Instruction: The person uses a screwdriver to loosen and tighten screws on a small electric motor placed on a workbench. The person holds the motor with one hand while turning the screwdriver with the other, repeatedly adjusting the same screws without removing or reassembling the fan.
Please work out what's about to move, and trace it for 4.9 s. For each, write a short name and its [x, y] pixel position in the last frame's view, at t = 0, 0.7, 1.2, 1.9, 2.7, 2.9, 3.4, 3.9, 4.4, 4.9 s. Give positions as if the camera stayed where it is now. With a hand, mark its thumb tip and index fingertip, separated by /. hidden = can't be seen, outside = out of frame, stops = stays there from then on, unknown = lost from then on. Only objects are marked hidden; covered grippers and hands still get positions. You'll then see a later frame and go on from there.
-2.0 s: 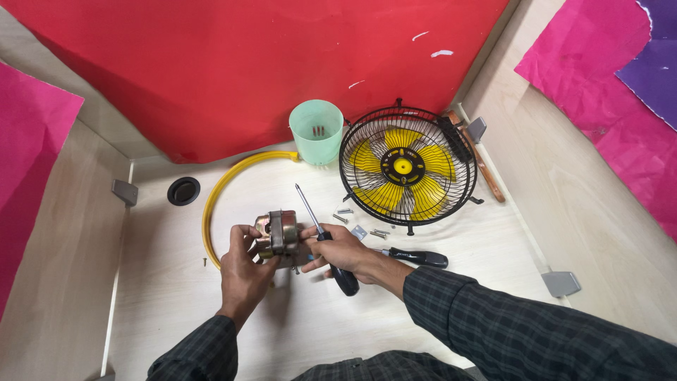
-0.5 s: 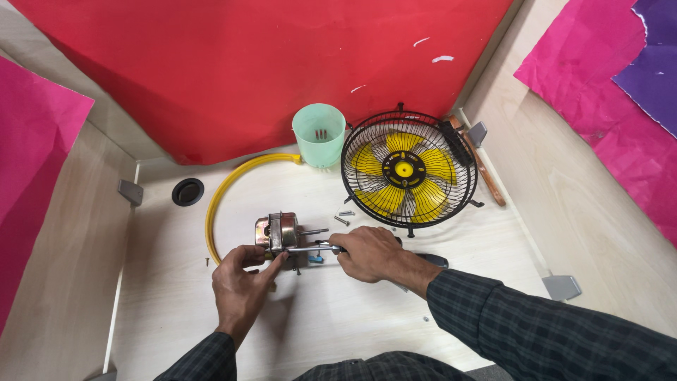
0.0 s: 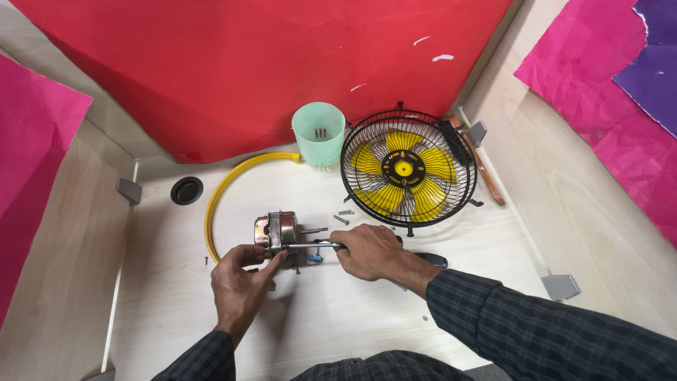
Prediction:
black-handled screwdriver: [338, 246] [340, 243] [340, 241] [342, 241] [341, 237] [343, 237] [342, 242] [342, 240] [343, 240] [341, 231]
left hand: [283, 259]/[264, 252] [281, 259]/[262, 253] [280, 260]/[259, 247] [283, 259]/[250, 238] [283, 262]/[253, 236] [280, 259]/[252, 245] [267, 252]/[263, 251] stops
right hand: [343, 254]/[335, 247] [344, 252]/[336, 240] [355, 251]/[336, 231] [359, 251]/[346, 243] [353, 248]/[349, 245] [355, 242]/[343, 229] [349, 256]/[345, 241] [354, 246]/[345, 233] [355, 250]/[344, 240] [353, 237]/[344, 228]

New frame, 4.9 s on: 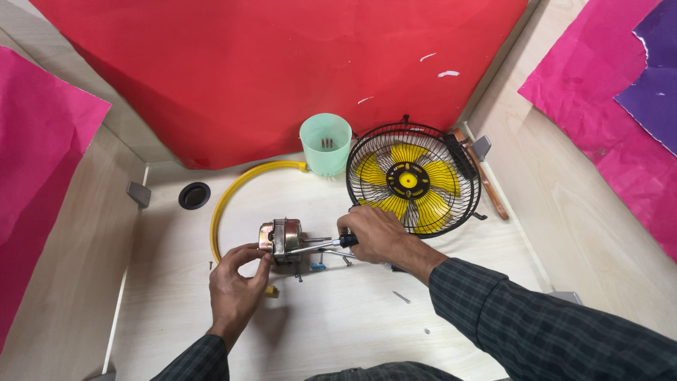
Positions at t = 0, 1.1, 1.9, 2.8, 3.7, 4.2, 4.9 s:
left hand: [268, 259]/[266, 258] [268, 260]/[264, 258] [279, 264]/[261, 247] stops
right hand: [357, 247]/[349, 238] [357, 255]/[344, 242] [352, 261]/[347, 246] [353, 262]/[349, 238] [357, 262]/[344, 243] [359, 260]/[349, 241] [358, 260]/[356, 254]

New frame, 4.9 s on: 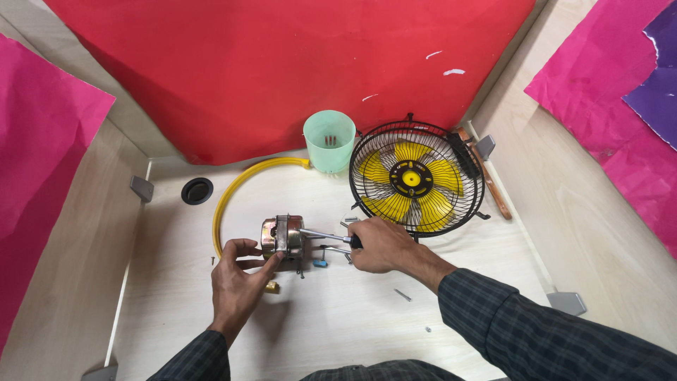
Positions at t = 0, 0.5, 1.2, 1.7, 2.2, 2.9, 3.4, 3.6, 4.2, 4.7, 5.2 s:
black-handled screwdriver: [354, 241] [309, 240] [308, 238] [307, 238] [306, 238] [305, 238] [326, 231] [345, 241] [348, 253] stops
left hand: [279, 258]/[257, 248] [273, 253]/[265, 253] [275, 254]/[265, 255] [272, 251]/[263, 254] [274, 253]/[264, 256] [274, 253]/[264, 255] [278, 260]/[266, 254] [288, 262]/[269, 259] [287, 259]/[271, 253] stops
right hand: [362, 257]/[360, 251] [292, 252]/[302, 256] [292, 252]/[305, 255] [291, 252]/[304, 254] [291, 252]/[304, 254] [290, 251]/[303, 252] [317, 237]/[322, 246] [340, 249]/[344, 248] [362, 266]/[353, 263] [360, 265]/[349, 257] [361, 266]/[349, 259]

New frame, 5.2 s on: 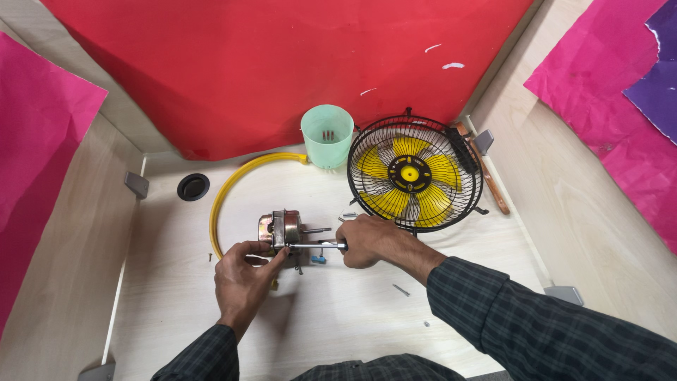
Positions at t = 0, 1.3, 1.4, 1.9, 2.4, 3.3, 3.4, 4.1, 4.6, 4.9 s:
black-handled screwdriver: [343, 246] [346, 248] [348, 251] [347, 242] [345, 238] [346, 243] [347, 247] [308, 235] stops
left hand: [283, 253]/[266, 247] [275, 254]/[260, 238] [276, 255]/[262, 239] [276, 255]/[262, 240] [278, 255]/[262, 240] [277, 254]/[261, 239] [277, 253]/[260, 239] [261, 254]/[263, 246] [270, 250]/[268, 251] [271, 252]/[269, 253]
right hand: [357, 259]/[346, 253] [367, 258]/[348, 248] [366, 259]/[349, 239] [361, 252]/[344, 241] [355, 249]/[352, 238] [356, 254]/[341, 242] [359, 256]/[347, 241] [292, 246]/[292, 250] [285, 244]/[297, 250] [286, 243]/[298, 248]

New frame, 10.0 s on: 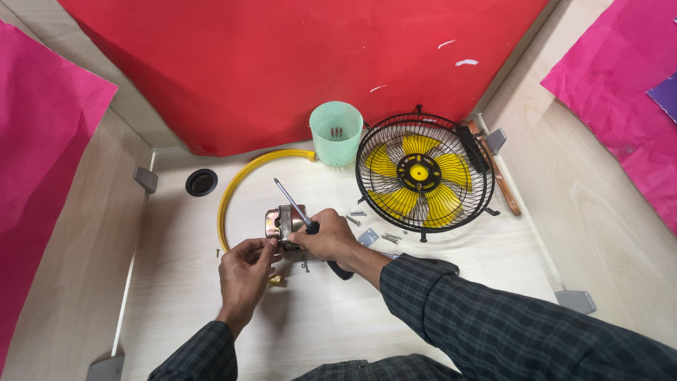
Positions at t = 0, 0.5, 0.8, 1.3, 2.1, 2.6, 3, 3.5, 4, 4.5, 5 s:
black-handled screwdriver: [312, 226] [311, 226] [311, 228] [319, 226] [337, 229] [319, 228] [326, 221] [330, 220] [351, 229] [333, 217] [321, 226]
left hand: [275, 245]/[274, 243] [276, 244]/[273, 245] [268, 242]/[268, 246] [284, 270]/[280, 265] [276, 249]/[269, 247] [279, 246]/[277, 244] [282, 250]/[282, 248] [283, 252]/[284, 247] [284, 254]/[286, 251] [275, 227]/[249, 224] [271, 235]/[256, 219]
right hand: [291, 239]/[302, 242] [290, 239]/[301, 243] [291, 239]/[302, 242] [299, 241]/[303, 240] [318, 244]/[319, 245] [297, 237]/[303, 242] [304, 236]/[309, 237] [305, 235]/[311, 235] [329, 237]/[329, 238] [312, 219]/[315, 217] [301, 237]/[303, 227]

